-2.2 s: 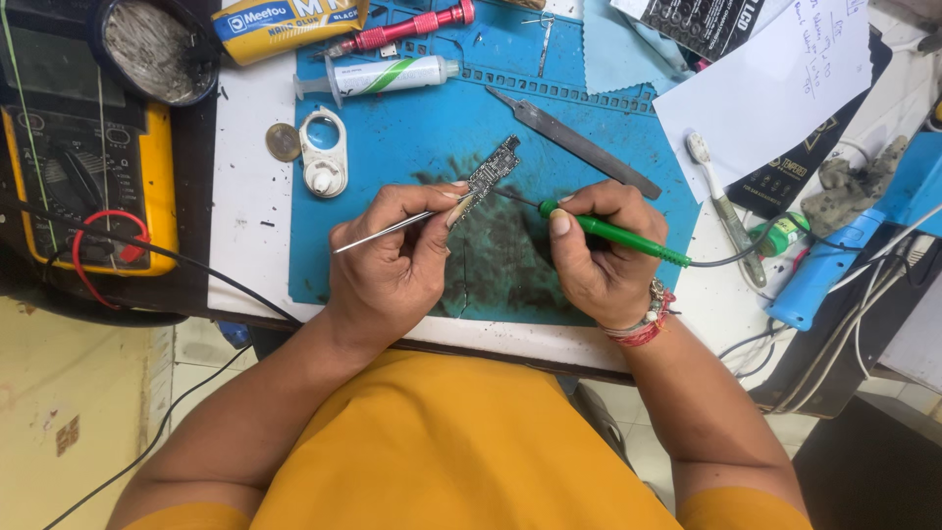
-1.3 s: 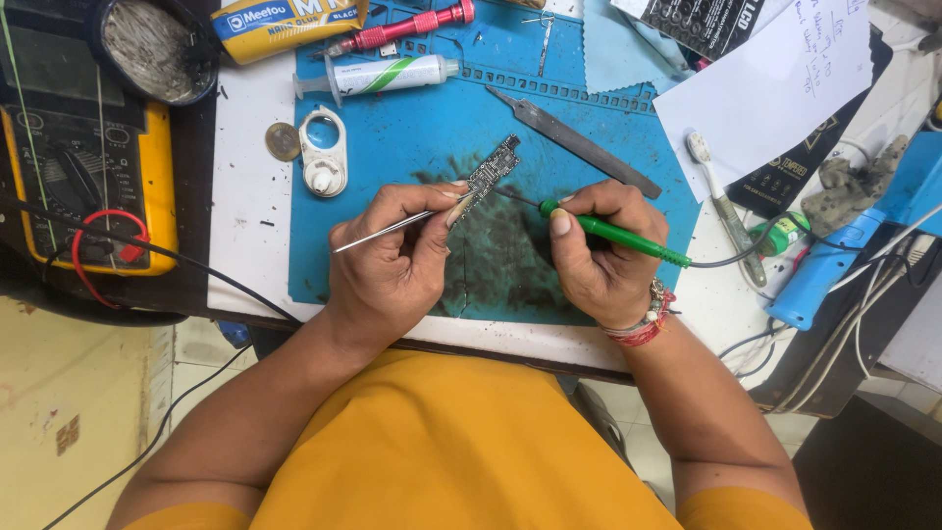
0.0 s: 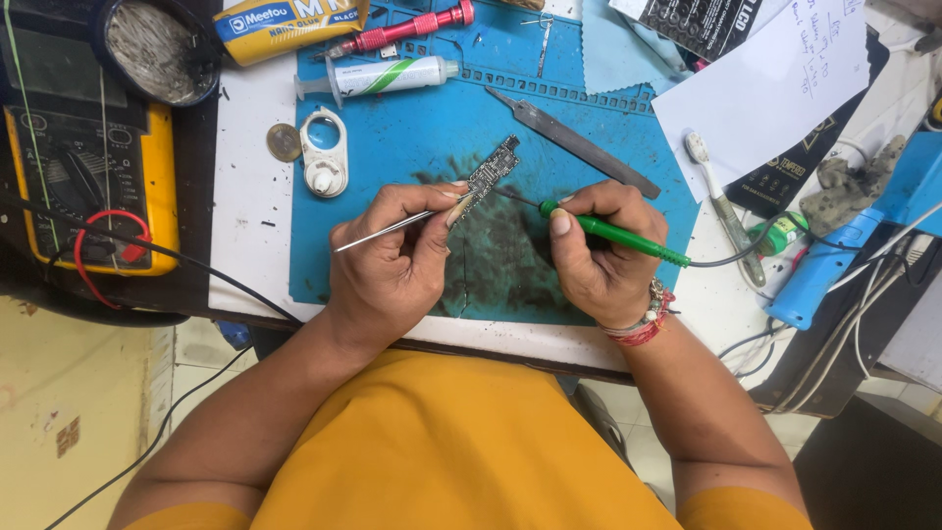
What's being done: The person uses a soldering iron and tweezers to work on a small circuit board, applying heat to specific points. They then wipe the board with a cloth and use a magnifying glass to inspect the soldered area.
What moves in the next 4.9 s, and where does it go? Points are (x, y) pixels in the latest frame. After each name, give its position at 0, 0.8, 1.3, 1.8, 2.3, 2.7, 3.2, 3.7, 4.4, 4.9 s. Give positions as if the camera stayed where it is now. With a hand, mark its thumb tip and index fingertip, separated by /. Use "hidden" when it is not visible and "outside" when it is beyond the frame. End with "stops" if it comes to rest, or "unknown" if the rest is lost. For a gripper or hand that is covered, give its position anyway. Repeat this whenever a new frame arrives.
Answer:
small black circuit board: (481, 180) (482, 179) (479, 196) (479, 195) (491, 191) (477, 200) (478, 205) (489, 189) stops
metal tweezers: (400, 225) (400, 224) (380, 220) (371, 228) (380, 227) (389, 248) (549, 356) (569, 270) (562, 269) (569, 266)
green soldering iron: (602, 228) (611, 229) (662, 279) (916, 255) outside hidden hidden hidden hidden hidden
left hand: (454, 211)/(446, 197) (453, 210)/(445, 196) (439, 214)/(434, 196) (437, 219)/(428, 201) (448, 218)/(437, 201) (447, 236)/(442, 215) (525, 372)/(531, 331) (469, 237)/(468, 204) (468, 234)/(468, 215) (471, 235)/(458, 201)
right hand: (563, 209)/(575, 207) (575, 210)/(584, 205) (628, 259)/(639, 246) outside outside outside (513, 284)/(529, 270) (530, 242)/(536, 224) (522, 243)/(528, 229) (540, 244)/(546, 221)

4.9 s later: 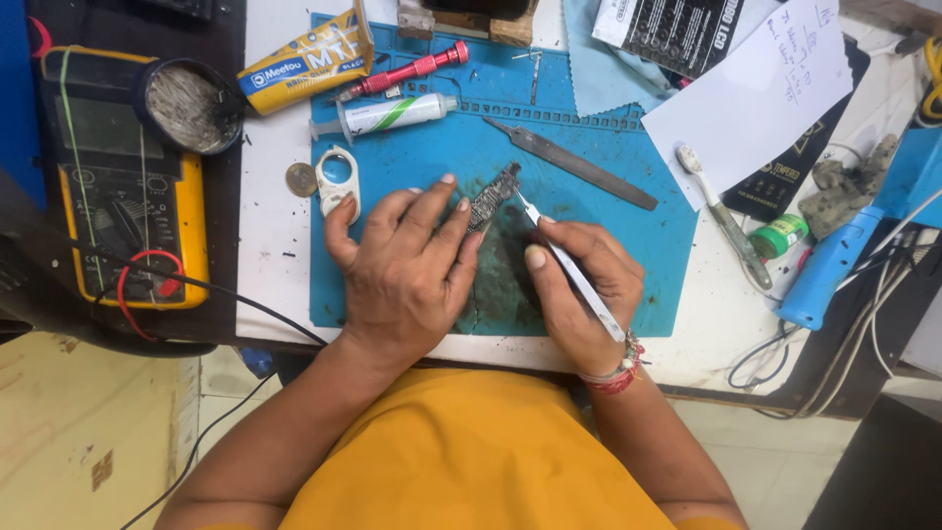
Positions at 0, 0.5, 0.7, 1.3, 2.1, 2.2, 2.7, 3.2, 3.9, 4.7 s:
metal tweezers: (570, 265) (558, 283) (550, 285) (568, 280) (562, 275) stops
right hand: (542, 246)/(546, 224) (535, 265)/(544, 258) (526, 268)/(536, 260) (544, 259)/(554, 251) (535, 255)/(538, 239) (532, 255)/(535, 241) (527, 253)/(531, 240) (528, 254)/(529, 240) (528, 254)/(529, 240) (530, 252)/(537, 240)

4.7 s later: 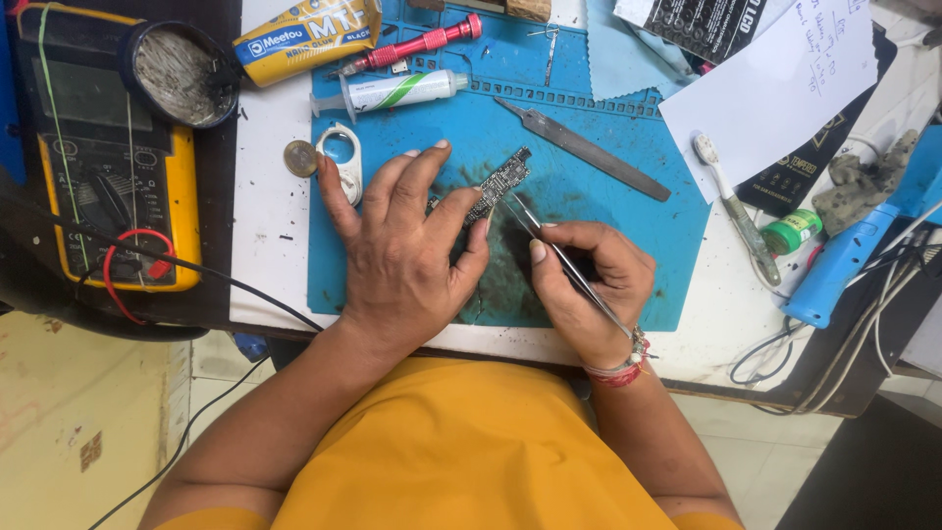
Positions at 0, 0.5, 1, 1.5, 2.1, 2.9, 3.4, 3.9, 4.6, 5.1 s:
metal tweezers: (570, 265) (542, 303) (133, 504) (43, 513) (370, 219) (399, 218) stops
dark grey soldering iron: hidden hidden hidden (551, 113) (627, 405) (603, 329) stops
left hand: (487, 230)/(472, 202) (500, 263)/(518, 232) (239, 392)/(208, 391) (168, 435)/(124, 431) (439, 223)/(429, 200) (454, 214)/(445, 205) stops
right hand: (542, 243)/(549, 231) (522, 273)/(535, 264) unknown

